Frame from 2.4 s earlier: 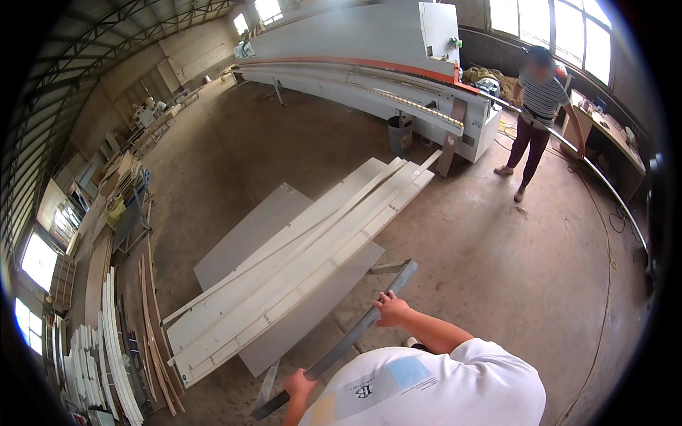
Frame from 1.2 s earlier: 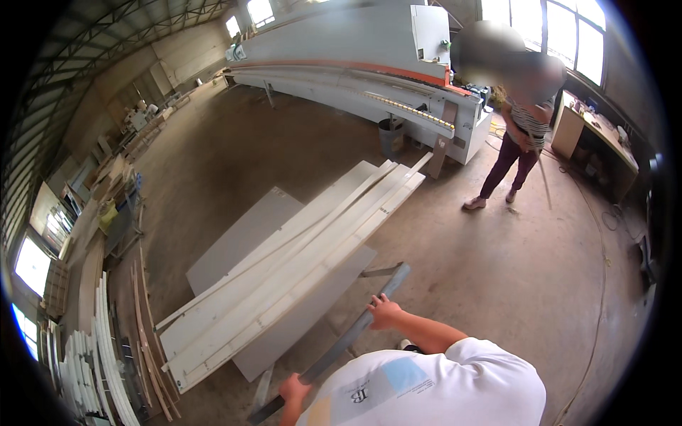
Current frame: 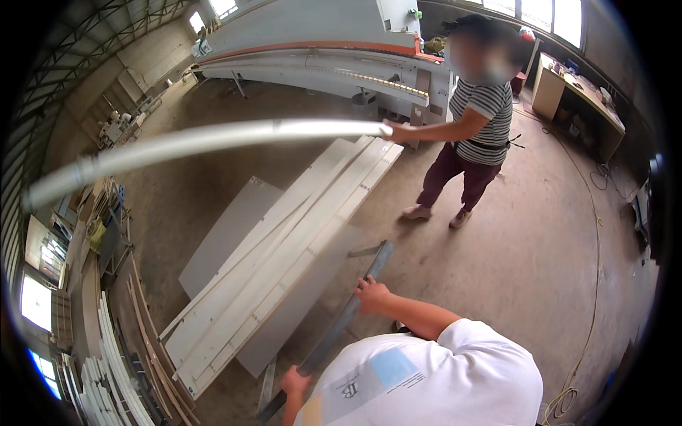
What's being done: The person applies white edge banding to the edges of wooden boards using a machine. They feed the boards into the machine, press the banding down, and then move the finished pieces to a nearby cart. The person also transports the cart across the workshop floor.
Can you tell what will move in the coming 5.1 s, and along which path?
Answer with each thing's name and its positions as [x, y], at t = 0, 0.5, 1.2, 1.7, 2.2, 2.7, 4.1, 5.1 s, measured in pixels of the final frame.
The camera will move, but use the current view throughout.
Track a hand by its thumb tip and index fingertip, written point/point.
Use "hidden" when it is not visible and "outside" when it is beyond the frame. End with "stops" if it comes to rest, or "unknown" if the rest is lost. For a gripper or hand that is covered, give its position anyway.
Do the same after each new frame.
metal cart loaded with boards: [280, 280] [281, 277] [273, 286] [252, 306] [238, 325] [218, 307] [176, 206] [167, 159]
left hand: [311, 375]/[299, 371] [311, 376]/[300, 371] [311, 375]/[299, 370] [284, 393]/[283, 394] [279, 395]/[279, 395] [243, 388]/[243, 392] [163, 266]/[161, 270] [166, 191]/[167, 195]
right hand: [361, 311]/[357, 291] [360, 313]/[355, 290] [361, 312]/[357, 289] [361, 309]/[361, 292] [357, 314]/[358, 298] [313, 302]/[321, 300] [214, 205]/[219, 205] [186, 168]/[193, 164]

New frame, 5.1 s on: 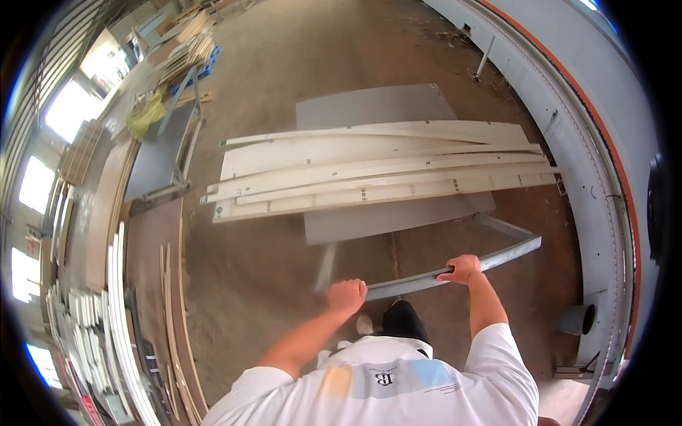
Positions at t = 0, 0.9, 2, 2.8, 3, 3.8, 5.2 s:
metal cart loaded with boards: [392, 181] [358, 77] [331, 27] [348, 9] [354, 3] outside outside
left hand: [361, 285]/[356, 291] [332, 136]/[328, 142] [266, 70]/[262, 67] [287, 35]/[285, 32] [301, 27]/[299, 24] [353, 2]/[353, 1] outside
right hand: [439, 280]/[451, 271] [391, 125]/[405, 126] [338, 51]/[345, 49] [354, 22]/[359, 22] [367, 16]/[371, 16] [390, 3]/[389, 2] outside

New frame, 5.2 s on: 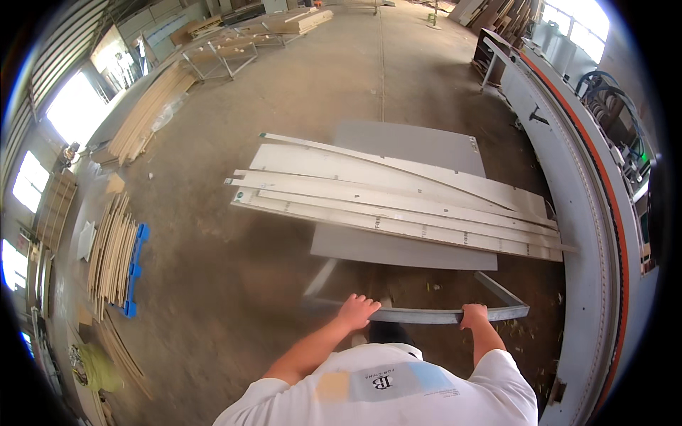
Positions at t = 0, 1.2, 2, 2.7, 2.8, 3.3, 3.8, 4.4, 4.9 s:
metal cart loaded with boards: [405, 216] [361, 71] [327, 48] [319, 39] [319, 37] [316, 33] [311, 34] stops
long narrow white board strip: [400, 222] [360, 70] [327, 46] [323, 39] [323, 37] [320, 34] [317, 36] stops
left hand: [366, 320]/[374, 308] [307, 152]/[305, 156] [270, 98]/[271, 101] [263, 74]/[263, 77] [262, 74]/[262, 77] [262, 68]/[262, 71] [260, 61]/[259, 64] [257, 56]/[257, 58] [255, 55]/[255, 57]
right hand: [461, 328]/[464, 314] [355, 96]/[363, 100] [310, 64]/[316, 65] [302, 51]/[308, 52] [301, 49]/[307, 50] [296, 44]/[301, 44] [293, 43]/[299, 44] [293, 40]/[294, 42] [292, 39]/[294, 42]

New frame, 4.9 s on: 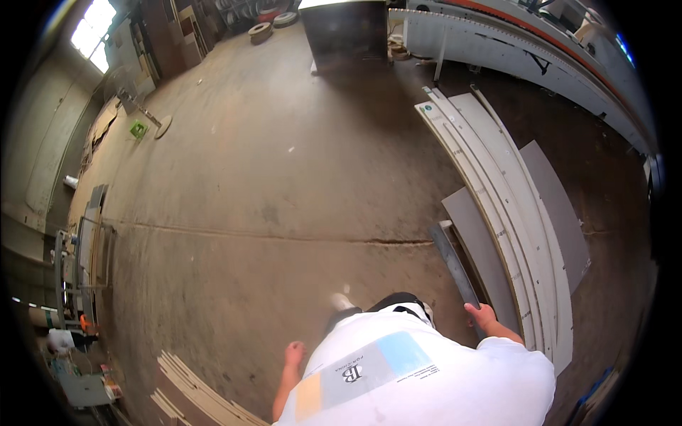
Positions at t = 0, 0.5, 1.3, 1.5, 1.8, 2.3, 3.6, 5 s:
metal cart loaded with boards: [503, 240] [505, 218] [510, 200] [510, 204] [513, 211] [507, 205] [510, 186] [508, 171]
long narrow white board strip: [501, 218] [505, 205] [507, 179] [509, 186] [512, 196] [506, 185] [497, 156] [506, 116]
left hand: [303, 345]/[304, 344] [301, 265]/[300, 262] [304, 187]/[305, 190] [303, 152]/[304, 155] [334, 138]/[336, 141] [336, 158]/[337, 161] [416, 96]/[413, 98] [437, 66]/[447, 71]
right hand: [466, 307]/[470, 313] [428, 225]/[439, 231] [403, 161]/[416, 180] [398, 169]/[410, 188] [408, 175]/[418, 191] [419, 185]/[429, 202] [414, 188]/[425, 194] [416, 110]/[412, 116]

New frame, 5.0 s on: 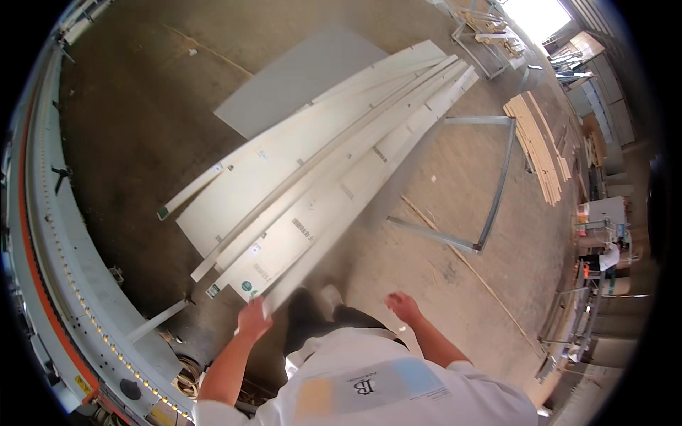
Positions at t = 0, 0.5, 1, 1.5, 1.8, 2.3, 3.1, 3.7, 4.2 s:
long narrow white board strip: [368, 186] [392, 272] [394, 299] [313, 340] [211, 399] hidden outside outside outside
left hand: [268, 318]/[260, 300] outside [301, 424]/[288, 425] [296, 409]/[279, 410] outside unknown
right hand: [385, 300]/[388, 299] [395, 211]/[388, 216] [401, 253]/[397, 251] [298, 419]/[299, 410] outside outside outside outside outside

